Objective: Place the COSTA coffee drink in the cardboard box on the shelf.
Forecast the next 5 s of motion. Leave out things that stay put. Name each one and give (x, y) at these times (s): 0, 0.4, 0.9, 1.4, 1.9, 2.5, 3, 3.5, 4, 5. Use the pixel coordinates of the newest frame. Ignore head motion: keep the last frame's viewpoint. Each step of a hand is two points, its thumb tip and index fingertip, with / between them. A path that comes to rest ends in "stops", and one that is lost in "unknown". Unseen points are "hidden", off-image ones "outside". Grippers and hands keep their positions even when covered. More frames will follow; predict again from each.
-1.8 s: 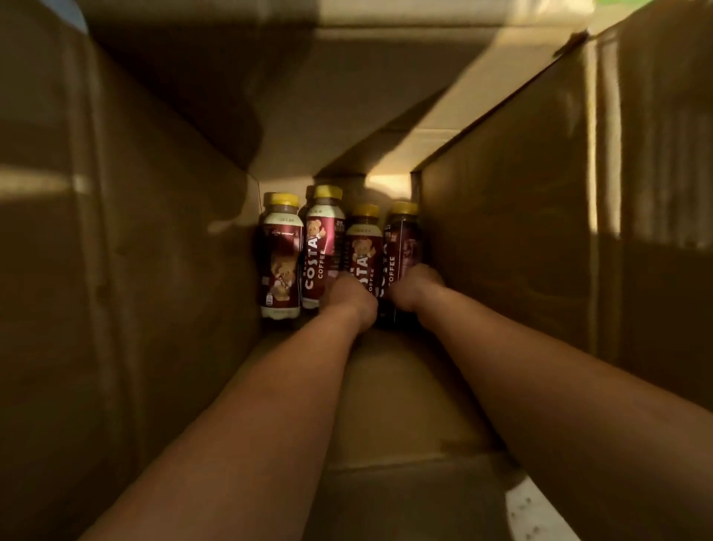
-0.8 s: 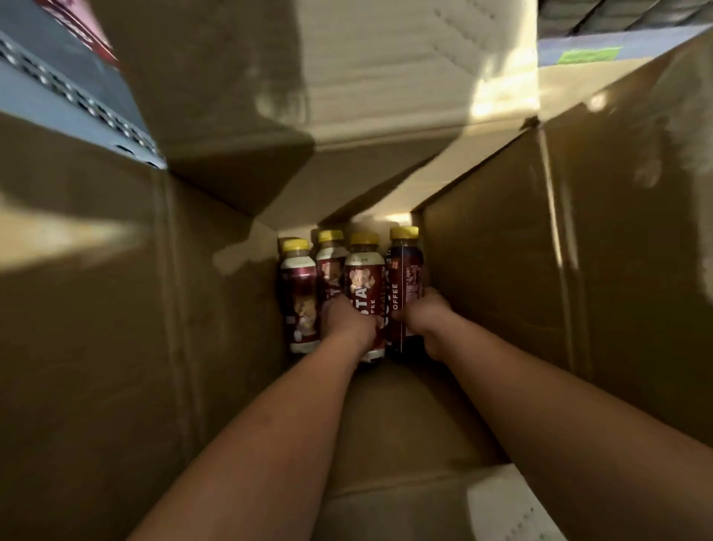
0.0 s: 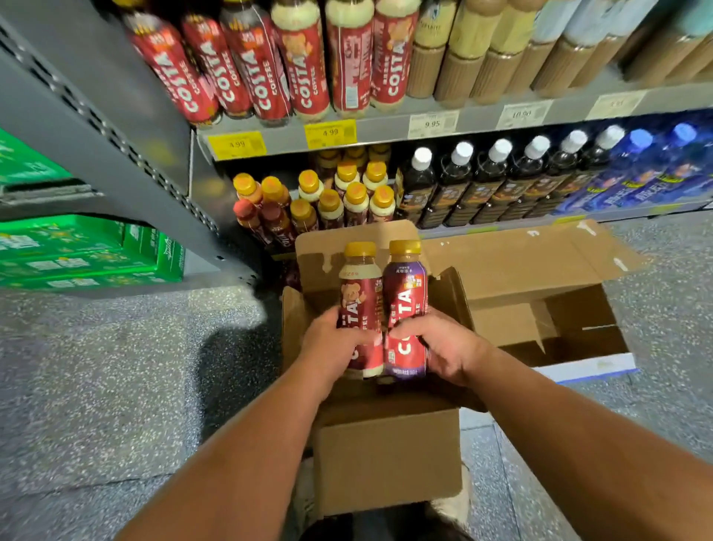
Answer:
red and cream Costa coffee bottle: (361, 310) (404, 140) hidden hidden hidden hidden hidden hidden hidden hidden
red and purple Costa coffee bottle: (405, 309) (504, 143) hidden hidden hidden hidden hidden hidden hidden hidden
left hand: (381, 335)/(368, 311) (442, 224)/(413, 173) unknown
right hand: (385, 342)/(382, 316) (464, 229)/(428, 176) unknown

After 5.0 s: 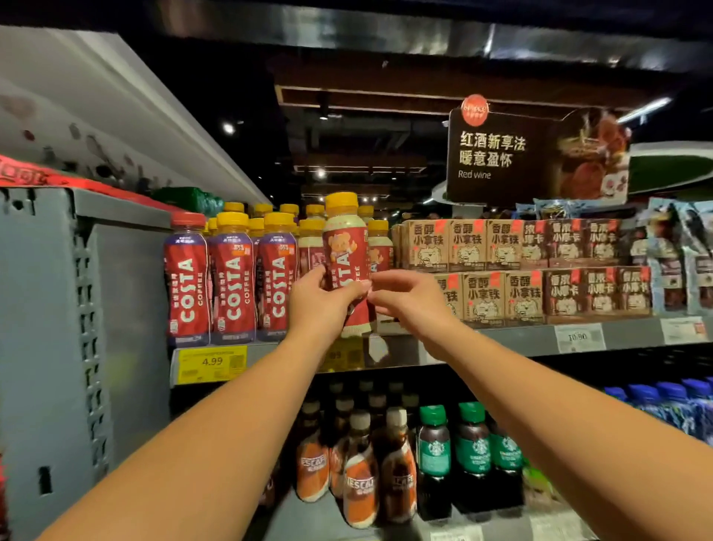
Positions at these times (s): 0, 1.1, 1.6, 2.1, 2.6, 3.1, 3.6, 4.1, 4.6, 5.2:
red and cream Costa coffee bottle: (346, 264) (376, 273) (387, 273) stops
left hand: (368, 280)/(352, 272) (373, 284)/(375, 279) (369, 291)/(377, 296) (367, 281)/(370, 302) (361, 376)/(350, 380) outside outside outside outside outside
right hand: (367, 296)/(365, 278) (407, 301)/(394, 295) (403, 301)/(391, 294) (406, 295)/(396, 300) (425, 388)/(441, 393) (407, 525)/outside outside outside outside outside

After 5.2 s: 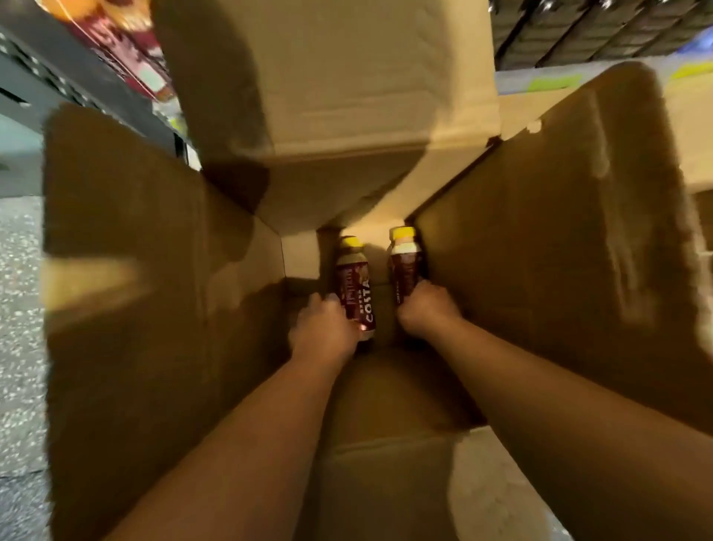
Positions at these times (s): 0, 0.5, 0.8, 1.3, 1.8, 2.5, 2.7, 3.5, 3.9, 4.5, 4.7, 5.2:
red and cream Costa coffee bottle: (405, 273) (390, 277) (387, 281) (418, 271) hidden hidden hidden hidden hidden hidden hidden hidden
left hand: (358, 323)/(337, 295) (376, 321)/(352, 299) (368, 311)/(354, 298) (382, 330)/(363, 294) unknown
right hand: (400, 303)/(412, 289) (370, 310)/(387, 301) (375, 316)/(380, 302) (399, 337)/(397, 302) unknown

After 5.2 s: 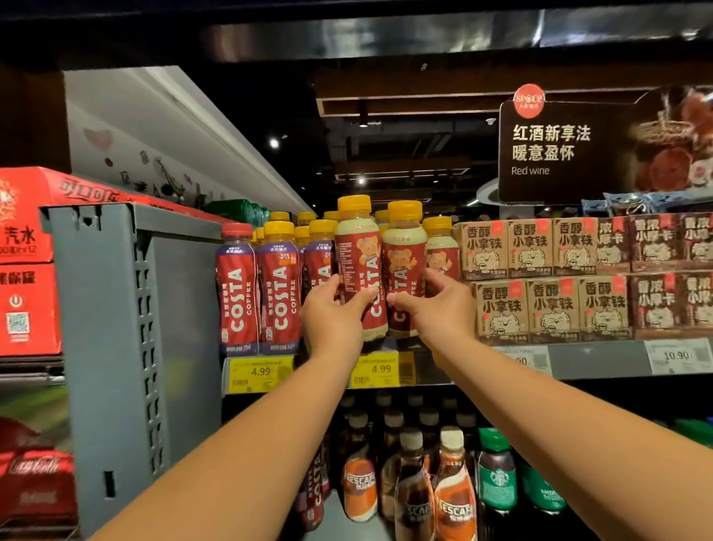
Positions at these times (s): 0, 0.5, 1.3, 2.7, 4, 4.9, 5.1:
red and cream Costa coffee bottle: (360, 269) (360, 273) (362, 273) (361, 268) (358, 277) (368, 287) (368, 286)
left hand: (372, 279)/(343, 267) (371, 280)/(338, 265) (370, 281)/(335, 268) (344, 298)/(343, 278) (344, 279)/(371, 299) (368, 245)/(358, 220) (383, 257)/(362, 201)
right hand: (386, 292)/(405, 271) (387, 294)/(417, 273) (409, 299)/(411, 297) (385, 302)/(375, 304) (385, 300)/(366, 334) (404, 210)/(402, 217) (388, 211)/(396, 200)

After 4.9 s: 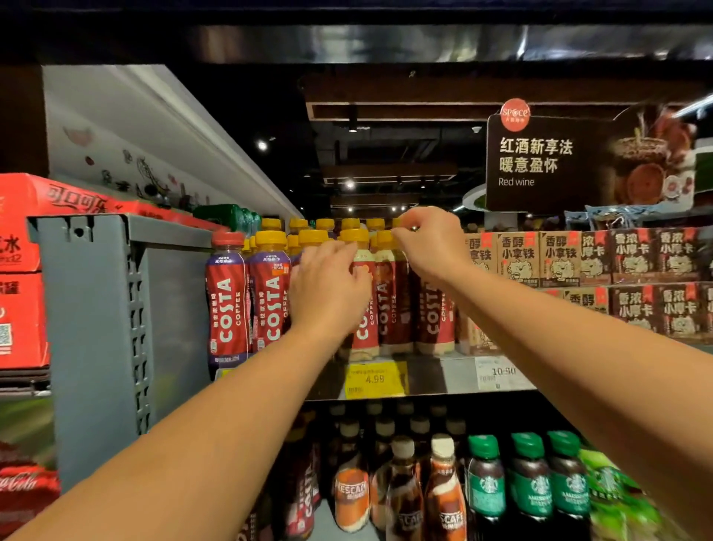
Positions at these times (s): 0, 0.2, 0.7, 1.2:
left hand: (362, 257)/(353, 232) (377, 268)/(356, 212) (378, 287)/(357, 217) (375, 286)/(356, 214)
right hand: (398, 222)/(396, 228) (381, 222)/(390, 211) (373, 235)/(376, 228) (382, 232)/(383, 217)

